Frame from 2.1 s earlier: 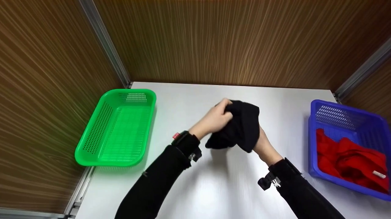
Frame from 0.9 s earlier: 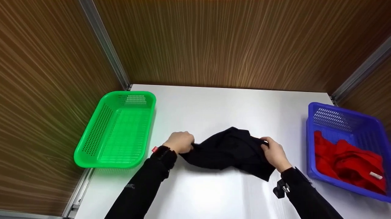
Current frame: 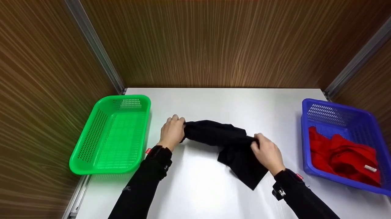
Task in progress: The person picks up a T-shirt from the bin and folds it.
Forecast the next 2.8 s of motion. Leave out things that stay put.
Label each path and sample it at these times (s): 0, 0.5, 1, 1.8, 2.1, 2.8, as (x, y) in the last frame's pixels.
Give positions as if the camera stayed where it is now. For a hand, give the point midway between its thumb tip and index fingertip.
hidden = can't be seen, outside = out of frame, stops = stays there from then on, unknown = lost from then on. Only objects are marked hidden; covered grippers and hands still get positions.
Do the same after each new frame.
black T-shirt: (231, 143) (232, 149) (229, 149) (229, 147) (234, 148) (230, 132)
left hand: (188, 123) (228, 139) (227, 146) (216, 132) (206, 121) (190, 107)
right hand: (257, 139) (247, 130) (243, 132) (240, 136) (249, 138) (286, 123)

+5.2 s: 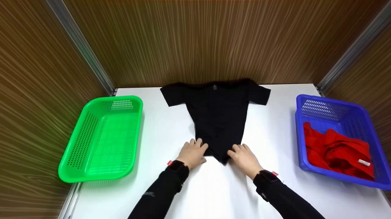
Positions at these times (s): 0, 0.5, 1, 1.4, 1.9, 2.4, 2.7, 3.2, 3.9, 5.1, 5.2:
black T-shirt: (218, 114) (217, 113) (212, 123) (212, 122) (210, 122) (210, 127) (209, 130) (210, 137) (213, 140) (211, 132) (211, 131)
left hand: (208, 152) (192, 134) (173, 149) unknown
right hand: (233, 154) (244, 150) (223, 154) (212, 162) (227, 151) (221, 174) (231, 157) (213, 169) (245, 154) (253, 150) (256, 146)

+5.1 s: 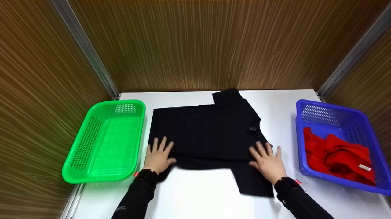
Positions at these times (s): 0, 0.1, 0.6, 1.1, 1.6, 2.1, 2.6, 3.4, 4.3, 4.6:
left hand: (178, 151) (177, 147) (168, 167) (164, 150) (161, 154) (158, 156) (158, 157) (153, 156) (166, 147) (181, 161)
right hand: (253, 154) (257, 150) (264, 182) (278, 169) (275, 169) (286, 163) (282, 163) (284, 149) (263, 139) (261, 161)

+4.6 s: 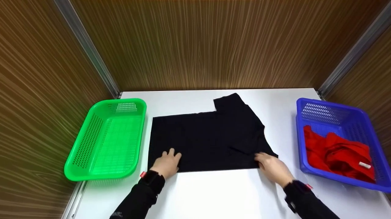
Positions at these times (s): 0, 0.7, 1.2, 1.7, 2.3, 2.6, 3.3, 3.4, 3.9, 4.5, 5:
black T-shirt: (211, 140) (220, 145) (220, 149) (220, 154) (220, 160) (221, 162) (222, 167) (222, 166) (223, 156) (219, 154) (218, 155)
left hand: (182, 159) (187, 162) (183, 155) (180, 153) (179, 153) (178, 156) (177, 159) (177, 158) (177, 146) (169, 131) (167, 137)
right hand: (261, 159) (257, 158) (257, 150) (258, 147) (257, 147) (256, 146) (263, 140) (263, 136) (263, 112) (261, 115) (265, 123)

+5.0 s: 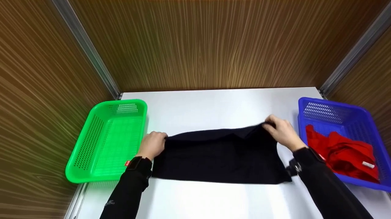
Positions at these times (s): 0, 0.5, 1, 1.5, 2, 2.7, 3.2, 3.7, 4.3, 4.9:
black T-shirt: (220, 156) (219, 159) (220, 159) (218, 156) (215, 157) (212, 154) (230, 140) (224, 141) (227, 137) (227, 135)
left hand: (168, 138) (163, 146) (175, 149) (185, 161) (202, 167) (205, 172) (213, 177) (216, 178) (217, 167) (221, 168)
right hand: (267, 123) (272, 146) (267, 162) (250, 149) (234, 144) (218, 157) (229, 146) (224, 152) (231, 171) (240, 171)

